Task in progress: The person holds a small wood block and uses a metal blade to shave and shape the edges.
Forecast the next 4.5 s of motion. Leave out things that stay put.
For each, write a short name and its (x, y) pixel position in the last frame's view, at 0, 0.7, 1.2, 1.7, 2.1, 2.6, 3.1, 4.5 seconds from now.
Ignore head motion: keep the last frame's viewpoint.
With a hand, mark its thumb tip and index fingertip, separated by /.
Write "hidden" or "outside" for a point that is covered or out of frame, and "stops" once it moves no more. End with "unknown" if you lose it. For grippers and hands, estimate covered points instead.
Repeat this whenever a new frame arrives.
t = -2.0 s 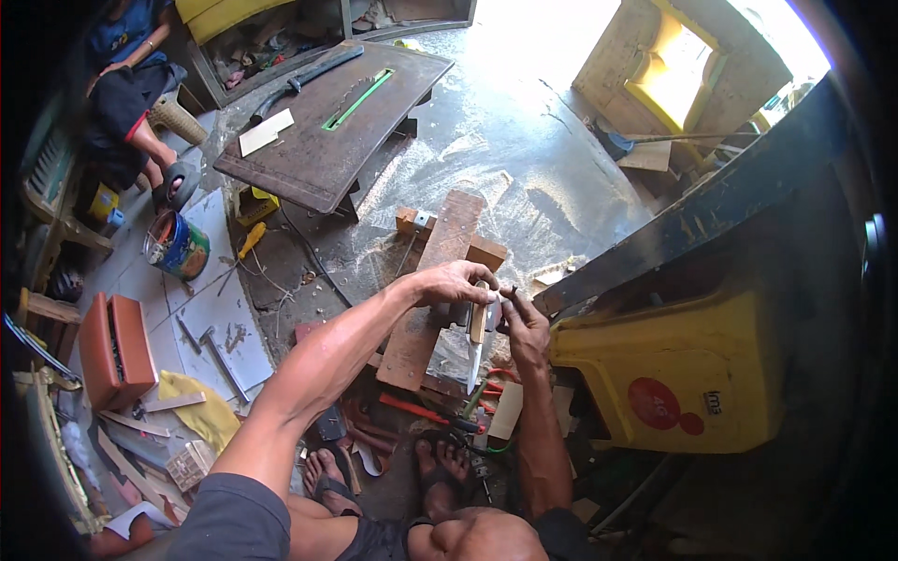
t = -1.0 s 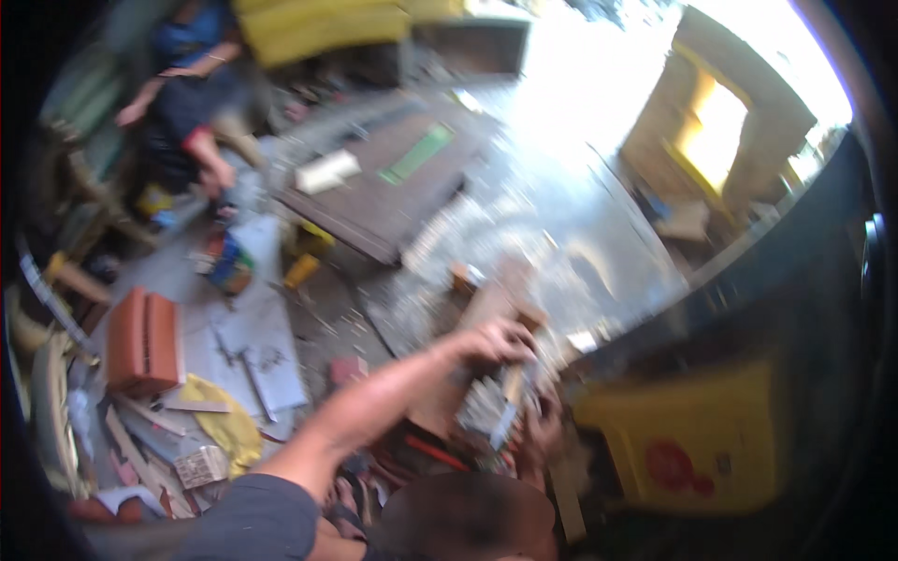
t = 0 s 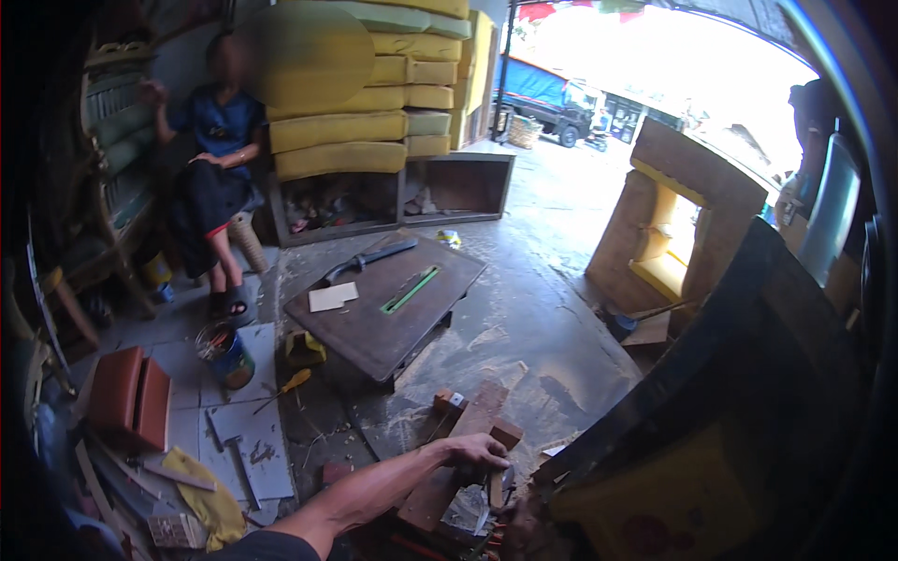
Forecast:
metal knife with loop handle: (494, 505) (491, 498) (485, 502) (486, 501) (485, 501) (485, 502) (481, 499) (410, 535)
small wooden handle piece: (495, 485) (482, 483) (487, 479) (487, 477) (486, 477) (484, 478) (484, 487) (383, 518)
metal vise handle: hidden (524, 471) (513, 489) (521, 484) (512, 494) (510, 502) (511, 502) (505, 477)
left hand: (509, 467)/(502, 469) (491, 462)/(495, 464) (498, 453)/(499, 459) (501, 452)/(502, 457) (499, 453)/(501, 457) (499, 454)/(501, 459) (503, 468)/(504, 468) (362, 491)/(371, 492)
right hand: (512, 504)/(505, 507) (549, 472)/(521, 478) (525, 497)/(498, 513) (549, 487)/(520, 481) (528, 477)/(507, 493) (538, 493)/(513, 492) (536, 498)/(516, 500) (442, 545)/(443, 538)

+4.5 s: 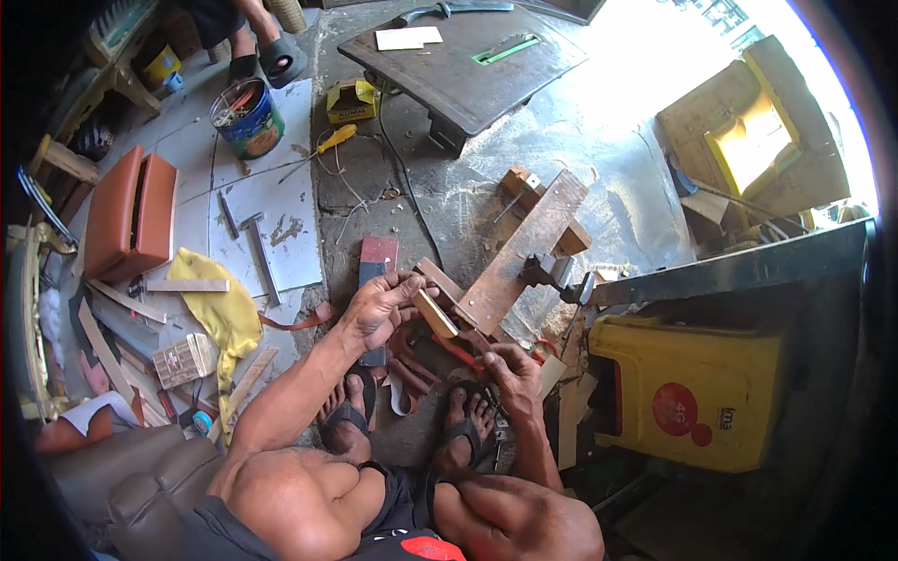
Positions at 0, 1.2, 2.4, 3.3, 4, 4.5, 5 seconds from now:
metal knife with loop handle: (457, 338) (456, 327) (460, 337) (448, 344) (450, 352) (454, 347) (447, 358)
small wooden handle piece: (434, 314) (436, 306) (445, 323) (432, 316) (443, 326) (455, 325) (454, 324)
left hand: (413, 277)/(423, 278) (415, 277)/(413, 272) (432, 312)/(444, 301) (410, 275)/(422, 278) (434, 290)/(443, 294) (454, 318)/(461, 312) (459, 318)/(463, 310)
right hand: (490, 354)/(489, 345) (481, 353)/(475, 350) (459, 353)/(465, 332) (448, 364)/(450, 342) (451, 357)/(451, 346) stops

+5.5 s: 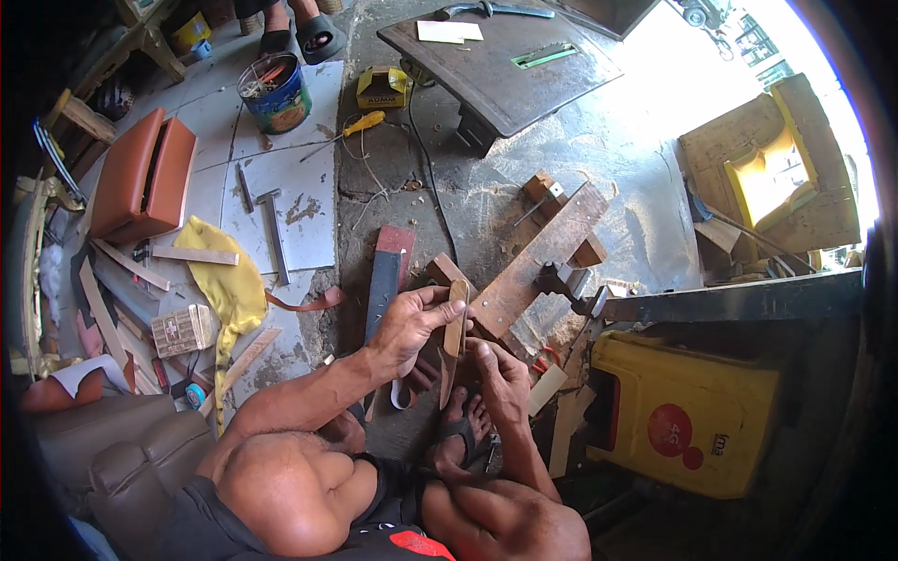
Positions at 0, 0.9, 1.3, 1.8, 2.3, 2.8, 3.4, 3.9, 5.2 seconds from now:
metal knife with loop handle: (450, 359) (452, 359) (454, 359) (454, 356) (456, 357) (453, 356) (450, 359) (448, 364) (463, 337)
left hand: (460, 304)/(465, 298) (461, 303)/(465, 297) (464, 307)/(468, 299) (470, 320)/(474, 309) (474, 323)/(475, 311) (470, 318)/(473, 309) (462, 311)/(465, 301) (461, 309)/(462, 303) (438, 298)/(443, 287)
right hand: (481, 347)/(464, 343) (458, 363)/(458, 345) (457, 363)/(456, 346) (457, 361)/(455, 350) (455, 362)/(452, 353) (456, 362)/(450, 355) (456, 359)/(450, 352) (466, 355)/(452, 353) (483, 350)/(500, 313)

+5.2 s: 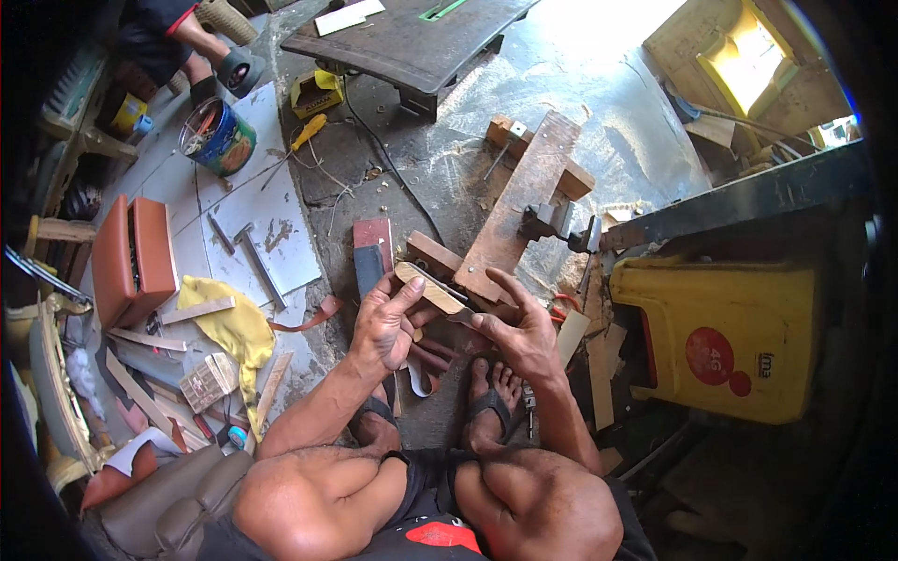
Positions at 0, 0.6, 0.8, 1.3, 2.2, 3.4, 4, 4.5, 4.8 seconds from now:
metal knife with loop handle: (462, 310) (456, 311) (456, 310) (454, 300) (502, 281) (495, 283) stops
small wooden handle piece: (428, 289) (424, 290) (422, 291) (413, 301) (369, 281) (370, 301) (406, 307) (427, 312) (428, 313)
small wooden handle piece: hidden (431, 285) (431, 286) (423, 296) (408, 316) (406, 315) (429, 310) stops
left hand: (416, 280)/(421, 267) (408, 283)/(415, 271) (404, 283)/(415, 271) (404, 288)/(425, 257) (354, 269)/(365, 256) (369, 285)/(373, 277) (403, 293)/(408, 284) (433, 304)/(432, 287) (434, 305)/(433, 290)
right hand: (477, 321)/(488, 276) (473, 331)/(485, 277) (471, 335)/(483, 278) (472, 332)/(493, 272) (513, 300)/(525, 282) (415, 337)/(424, 320) (446, 325)/(427, 312) (447, 333)/(439, 302) (444, 337)/(441, 308)

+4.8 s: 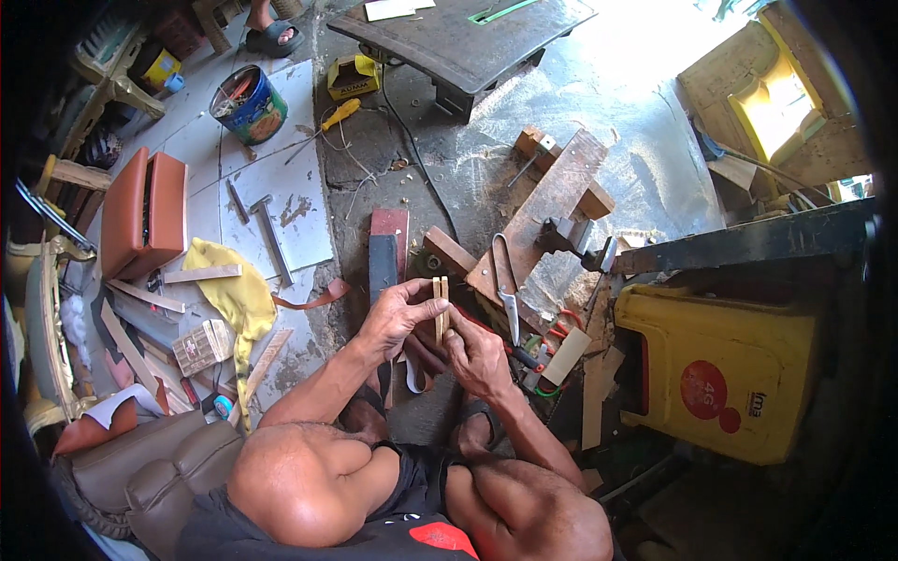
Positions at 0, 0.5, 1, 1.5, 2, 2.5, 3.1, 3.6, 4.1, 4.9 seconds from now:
metal knife with loop handle: (507, 289) (507, 289) (507, 289) (507, 289) (510, 286) (507, 282) (489, 293) (480, 299) (485, 306) (473, 305)
small wooden handle piece: (438, 309) (455, 309) (463, 306) (451, 300) (444, 278) (483, 232) (433, 253) (425, 274) (433, 277) (430, 268)
small wooden handle piece: (445, 306) (464, 308) (470, 304) (462, 302) (511, 267) (502, 269) (476, 280) (464, 285) stops
left hand: (445, 301)/(446, 286) (464, 301)/(465, 289) (472, 299)/(471, 284) (459, 292)/(459, 278) (462, 270)/(459, 261) (505, 245)/(500, 240) (458, 256)/(460, 243) (440, 266)/(446, 250) (453, 264)/(457, 258) (464, 260)/(460, 260)
right hand: (451, 335)/(451, 306) (463, 340)/(472, 306) (467, 337)/(474, 308) (462, 336)/(467, 308) (519, 290)/(522, 278) (515, 287)/(521, 271) (485, 306)/(495, 287) (476, 316)/(488, 299) (480, 320)/(488, 306) (481, 316)/(480, 308)

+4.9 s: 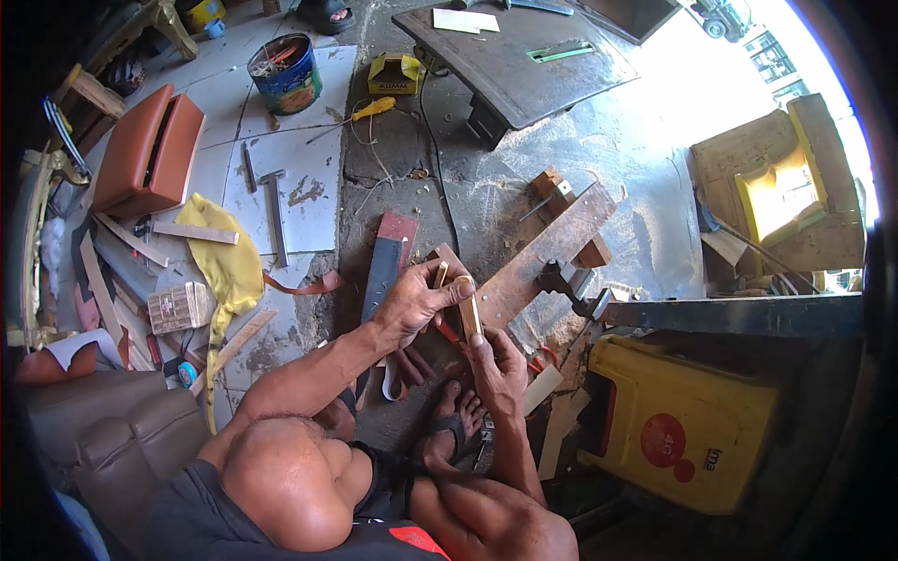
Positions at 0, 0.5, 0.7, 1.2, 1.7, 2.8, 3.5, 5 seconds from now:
metal knife with loop handle: (473, 327) (470, 334) (469, 335) (465, 339) (458, 336) (453, 326) (447, 342) (457, 322)
small wooden handle piece: (438, 283) (441, 283) (441, 283) (440, 284) (427, 300) (436, 306) stops
small wooden handle piece: (467, 310) (467, 315) (466, 315) (463, 314) (450, 306) (446, 305) (449, 324) (454, 302)
left hand: (474, 283)/(465, 281) (477, 285)/(468, 286) (477, 285)/(468, 287) (477, 285)/(468, 289) (455, 275)/(457, 280) (453, 291)/(458, 286) (457, 308)/(456, 288) (436, 275)/(459, 279)
right hand: (474, 338)/(471, 330) (473, 340)/(470, 338) (471, 340)/(466, 338) (467, 340)/(461, 341) (455, 337)/(451, 321) (457, 332)/(464, 311) (453, 345)/(456, 333) (459, 340)/(470, 314)

